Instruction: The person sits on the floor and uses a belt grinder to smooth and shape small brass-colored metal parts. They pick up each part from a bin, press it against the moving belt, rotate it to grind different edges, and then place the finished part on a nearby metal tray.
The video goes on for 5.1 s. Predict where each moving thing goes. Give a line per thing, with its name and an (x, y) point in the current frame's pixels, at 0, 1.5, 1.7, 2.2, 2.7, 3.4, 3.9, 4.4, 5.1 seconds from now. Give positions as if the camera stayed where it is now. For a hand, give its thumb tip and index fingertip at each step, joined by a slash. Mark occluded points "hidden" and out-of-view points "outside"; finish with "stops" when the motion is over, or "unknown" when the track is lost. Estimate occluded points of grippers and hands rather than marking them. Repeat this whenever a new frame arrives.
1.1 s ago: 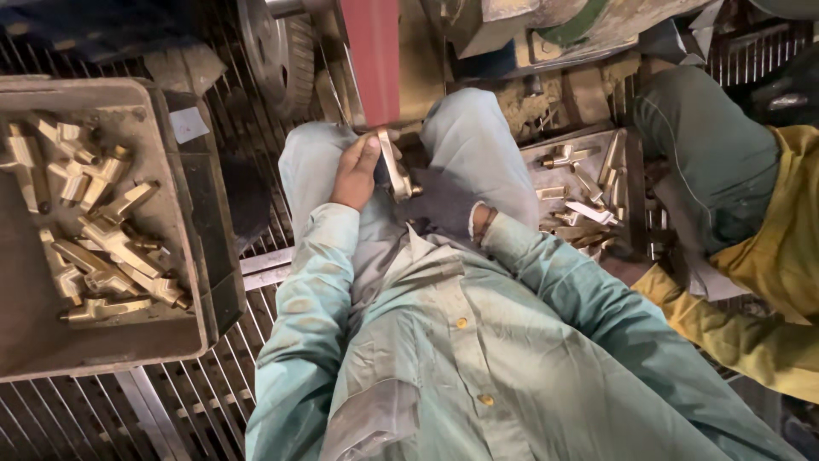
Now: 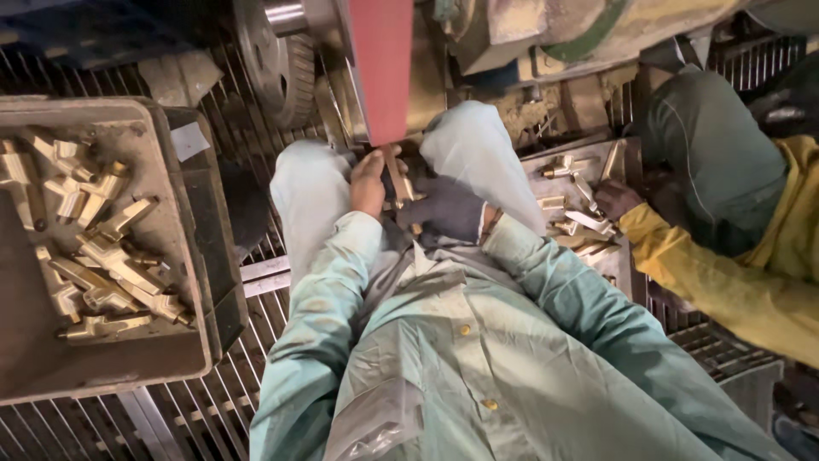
brass T-shaped fitting: (397, 178) (403, 182) (396, 180) (393, 175) (393, 182) (387, 174) (414, 173) (427, 162) (405, 170)
small dark cloth pad: (386, 183) (305, 209) (322, 179) (380, 179) (383, 180) (375, 171) (363, 166) (374, 198) (359, 186)
left hand: (378, 151)/(398, 151) (316, 217)/(300, 192) (333, 186)/(328, 163) (375, 158)/(381, 150) (375, 157)/(386, 157) (367, 150)/(381, 150) (350, 159)/(364, 151) (380, 189)/(388, 185) (362, 166)/(370, 172)
right hand: (403, 215)/(395, 209) (399, 223)/(399, 198) (395, 225)/(397, 203) (386, 222)/(380, 205) (384, 222)/(379, 220) (381, 207)/(382, 211) (399, 217)/(388, 197) (410, 175)/(388, 167) (436, 190)/(433, 164)

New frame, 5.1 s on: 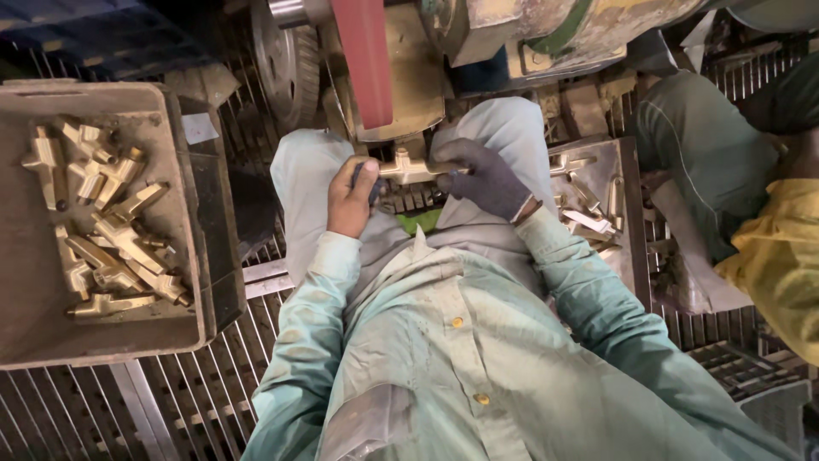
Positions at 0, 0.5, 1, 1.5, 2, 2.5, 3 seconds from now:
brass T-shaped fitting: (412, 168) (412, 136) (404, 142) (406, 144) (407, 138) (411, 127) (405, 139)
small dark cloth pad: (369, 183) (373, 166) (373, 164) (371, 168) (370, 167) (372, 158) (374, 165)
left hand: (371, 163)/(380, 170) (361, 146)/(372, 149) (359, 145)/(370, 151) (356, 148)/(367, 151) (356, 149)/(366, 152) (360, 143)/(370, 144) (358, 150)/(370, 151)
right hand: (443, 186)/(439, 161) (443, 148)/(439, 122) (434, 143)/(433, 131) (429, 125)/(433, 134) (429, 123)/(431, 122) (436, 131)/(438, 109) (429, 121)/(435, 118)

